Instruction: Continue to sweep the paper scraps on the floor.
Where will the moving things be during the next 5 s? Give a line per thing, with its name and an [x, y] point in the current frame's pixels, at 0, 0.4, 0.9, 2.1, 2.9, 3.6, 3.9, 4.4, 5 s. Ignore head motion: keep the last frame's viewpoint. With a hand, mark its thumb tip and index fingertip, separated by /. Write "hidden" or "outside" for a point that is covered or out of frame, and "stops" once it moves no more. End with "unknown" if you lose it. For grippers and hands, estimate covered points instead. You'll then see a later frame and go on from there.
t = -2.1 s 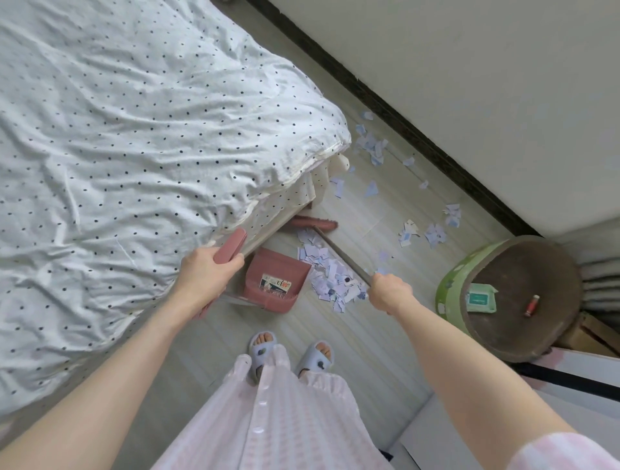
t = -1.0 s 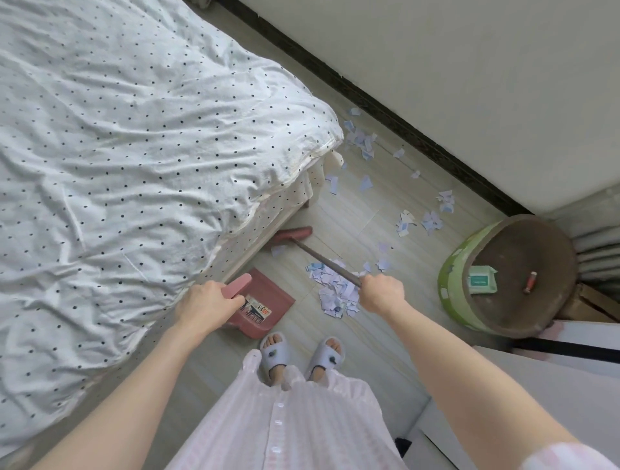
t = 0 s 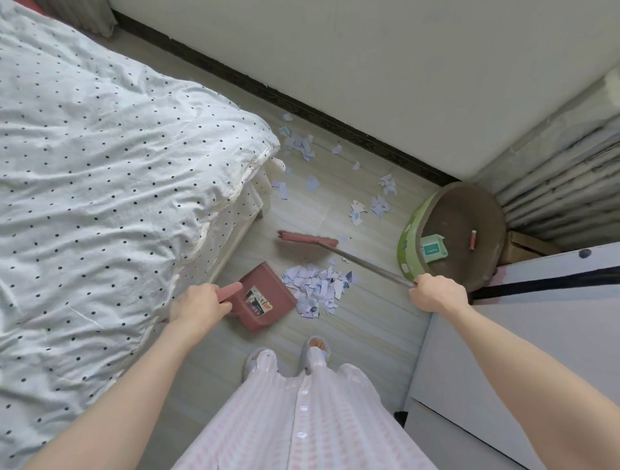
pink long-handled dustpan: [261, 298] [243, 304] [248, 301] [249, 320] [265, 399] [245, 410] [230, 410] [227, 413] [223, 411]
pink broom with metal handle: [364, 264] [363, 275] [339, 305] [363, 351] [328, 414] [319, 390] [303, 352] [291, 400] [315, 354]
pile of white paper scraps: [317, 288] [317, 288] [298, 295] [271, 332] [267, 425] [246, 396] [232, 398] [228, 401] [224, 407]
left hand: [223, 300]/[222, 292] [205, 300]/[203, 297] [215, 288]/[210, 285] [226, 319]/[221, 313] [235, 392]/[227, 384] [210, 400]/[201, 394] [192, 404]/[181, 400] stops
right hand: [420, 286]/[423, 282] [385, 308]/[389, 312] [377, 337]/[382, 340] [383, 392]/[380, 417] [355, 442]/outside [352, 397]/[360, 429] [327, 383]/[331, 392] [340, 414]/[349, 429] [355, 365]/[368, 384]

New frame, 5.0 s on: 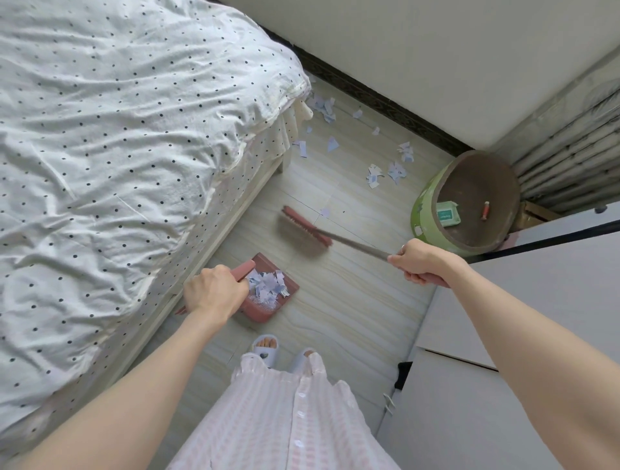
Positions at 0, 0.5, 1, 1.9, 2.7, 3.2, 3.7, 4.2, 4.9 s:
pink long-handled dustpan: [265, 290] [269, 281] [264, 294] [223, 344] [182, 383] [172, 395] [141, 440] outside outside
pink broom with metal handle: [355, 244] [365, 225] [343, 277] [298, 321] [261, 350] [225, 367] [210, 406] [187, 458] outside
pile of white paper scraps: [266, 288] [268, 280] [264, 293] [221, 344] [182, 385] [172, 396] [144, 440] outside outside
left hand: [238, 275]/[224, 278] [245, 276]/[228, 286] [245, 284]/[226, 291] [193, 342]/[181, 347] [147, 379]/[136, 378] [139, 391]/[123, 395] [98, 444]/[85, 442] outside outside
right hand: [392, 255]/[405, 268] [377, 242]/[385, 256] [370, 297]/[377, 313] [327, 352]/[336, 372] [294, 385]/[292, 403] [272, 375]/[279, 396] [247, 424]/[241, 448] [249, 438]/[248, 450] outside

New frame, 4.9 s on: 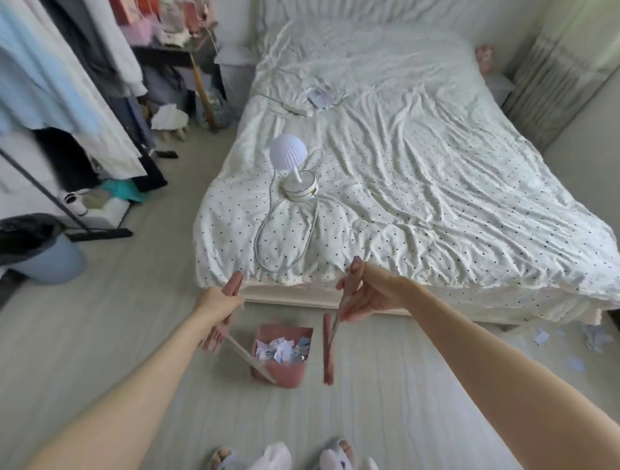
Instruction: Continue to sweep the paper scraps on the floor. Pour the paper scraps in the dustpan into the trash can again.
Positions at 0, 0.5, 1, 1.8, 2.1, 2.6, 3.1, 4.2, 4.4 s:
pink long-handled dustpan: [280, 356] [41, 374] outside outside outside outside outside outside outside
pink broom with metal handle: [335, 328] [102, 297] outside outside outside outside outside outside outside
pile of white paper scraps: [282, 351] [41, 365] outside outside outside outside hidden hidden hidden
left hand: [242, 299]/[236, 307] [7, 292]/outside outside outside outside outside outside outside outside
right hand: [347, 282]/[340, 294] [57, 208]/[107, 223] outside outside outside outside outside outside outside

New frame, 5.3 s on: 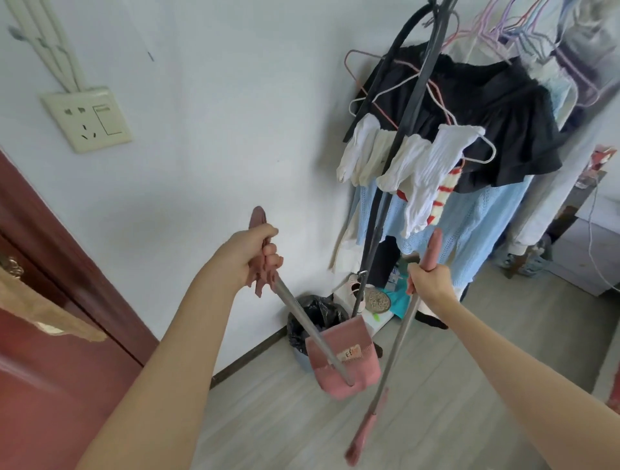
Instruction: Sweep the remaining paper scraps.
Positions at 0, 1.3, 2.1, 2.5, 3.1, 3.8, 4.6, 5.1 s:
pink long-handled dustpan: [343, 357] [533, 414] [532, 432] [498, 412] [453, 364] [353, 334] [336, 323] [364, 356]
pink broom with metal handle: [399, 339] outside [598, 443] [569, 408] [483, 407] [416, 422] [420, 421] [426, 395]
left hand: [277, 234]/[267, 238] [530, 407]/[520, 406] [506, 423]/[508, 422] [438, 366]/[435, 369] [335, 354]/[333, 366] [224, 389]/[219, 408] [252, 412]/[243, 417] [251, 313]/[253, 334]
right hand: [414, 272]/[409, 278] outside outside [597, 427]/[607, 424] [505, 396]/[508, 392] [443, 422]/[442, 425] [451, 421]/[449, 426] [449, 365]/[438, 368]

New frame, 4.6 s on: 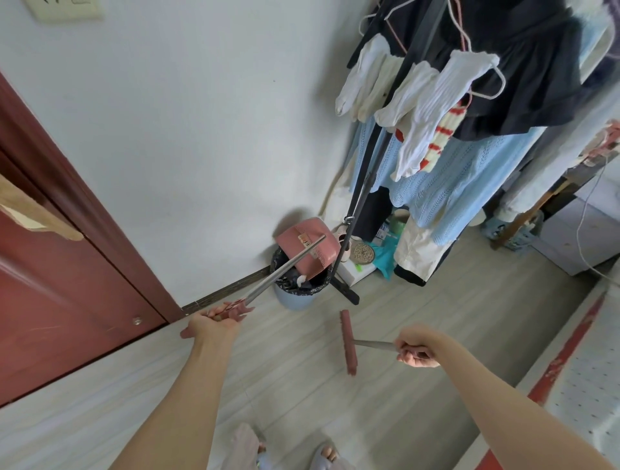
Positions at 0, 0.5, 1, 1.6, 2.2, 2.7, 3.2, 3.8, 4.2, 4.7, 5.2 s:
pink long-handled dustpan: [309, 247] [330, 275] [388, 347] [446, 427] outside hidden hidden hidden hidden hidden hidden
pink broom with metal handle: [376, 345] [384, 321] [457, 299] [592, 458] hidden hidden hidden hidden hidden hidden hidden
left hand: [218, 314]/[209, 316] [223, 220]/[222, 238] [458, 120]/[450, 137] outside unknown
right hand: [403, 348]/[400, 351] [411, 298]/[399, 299] [508, 224]/[494, 219] outside unknown

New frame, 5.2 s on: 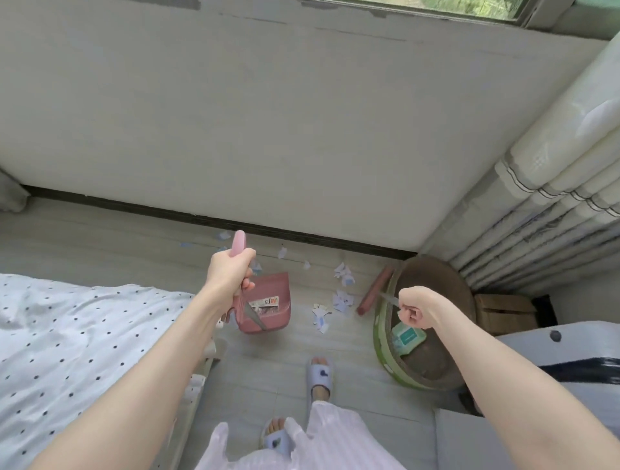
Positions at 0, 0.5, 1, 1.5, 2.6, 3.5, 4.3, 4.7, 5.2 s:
pink long-handled dustpan: [263, 302] [284, 254] [274, 255] [253, 254] [96, 195] [73, 190] [149, 206] [150, 220] [164, 230]
pink broom with metal handle: [389, 298] [384, 245] [354, 235] [353, 228] [198, 203] [176, 209] [270, 241] [227, 266] [283, 274]
scattered white paper scraps: [310, 279] [310, 279] [310, 279] [310, 279] [310, 279] [310, 279] [262, 247] [260, 251] [272, 256]
left hand: [252, 254]/[250, 258] [254, 226]/[255, 228] [238, 226]/[238, 229] [220, 227]/[221, 230] [67, 208]/[67, 213] [46, 198]/[46, 200] [114, 215]/[115, 220] [120, 231]/[117, 238] [142, 235]/[139, 240]
right hand: [405, 309]/[390, 304] [385, 252]/[392, 246] [360, 261]/[360, 254] [375, 239]/[373, 238] [233, 206]/[232, 200] [207, 219]/[205, 224] [300, 249]/[303, 253] [269, 273]/[271, 280] [328, 270]/[329, 271]

